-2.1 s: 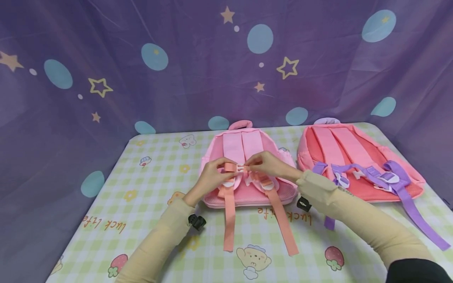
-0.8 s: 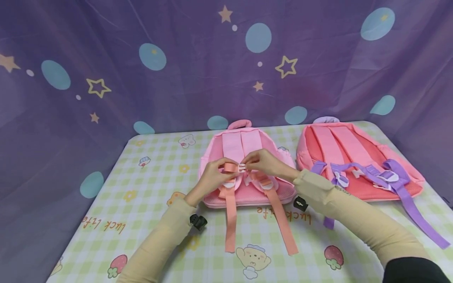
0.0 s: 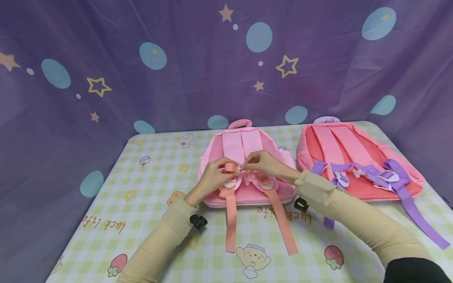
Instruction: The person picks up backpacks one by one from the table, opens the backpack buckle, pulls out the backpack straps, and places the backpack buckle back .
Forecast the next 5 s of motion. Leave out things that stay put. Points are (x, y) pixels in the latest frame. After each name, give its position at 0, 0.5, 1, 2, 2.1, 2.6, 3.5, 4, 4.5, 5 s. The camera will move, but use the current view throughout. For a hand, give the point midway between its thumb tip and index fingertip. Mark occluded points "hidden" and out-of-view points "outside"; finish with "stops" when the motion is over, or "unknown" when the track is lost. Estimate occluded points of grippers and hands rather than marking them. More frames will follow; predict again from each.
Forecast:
peach backpack chest strap: (231, 167) (231, 171) (232, 172) (235, 173) (235, 173) (236, 173) (238, 176) (238, 178) (239, 183) (242, 191)
left hand: (234, 169) (233, 171) (231, 171) (232, 173) (232, 174) (234, 174) (234, 179) (234, 185) (235, 193) (236, 198)

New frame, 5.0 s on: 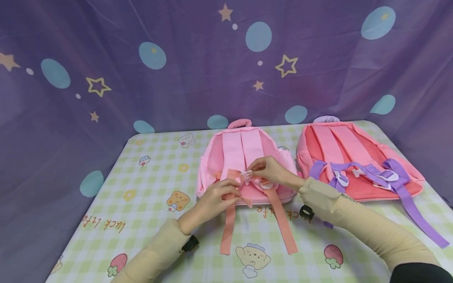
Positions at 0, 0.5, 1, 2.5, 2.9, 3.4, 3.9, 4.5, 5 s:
peach backpack chest strap: (241, 191) (244, 195) (244, 190) (244, 189) (246, 189) (249, 186) (251, 187) (248, 188) (246, 186)
left hand: (235, 198) (236, 196) (233, 174) (235, 170) (235, 171) (236, 172) (241, 179) stops

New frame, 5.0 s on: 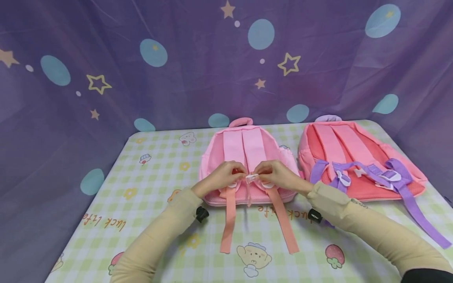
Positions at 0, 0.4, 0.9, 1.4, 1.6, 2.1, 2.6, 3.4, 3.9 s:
white plastic buckle: (252, 177) (252, 180) (252, 180) (253, 181) (254, 181) (254, 182) (254, 185) (253, 189) hidden
peach backpack chest strap: (248, 185) (247, 184) (247, 182) (246, 181) (246, 181) (245, 181) (242, 177) (241, 176) hidden
left hand: (241, 175) (241, 175) (237, 171) (234, 169) (234, 168) (232, 168) stops
right hand: (250, 176) (250, 178) (250, 179) (251, 180) (251, 180) (251, 181) (251, 185) (252, 189) unknown

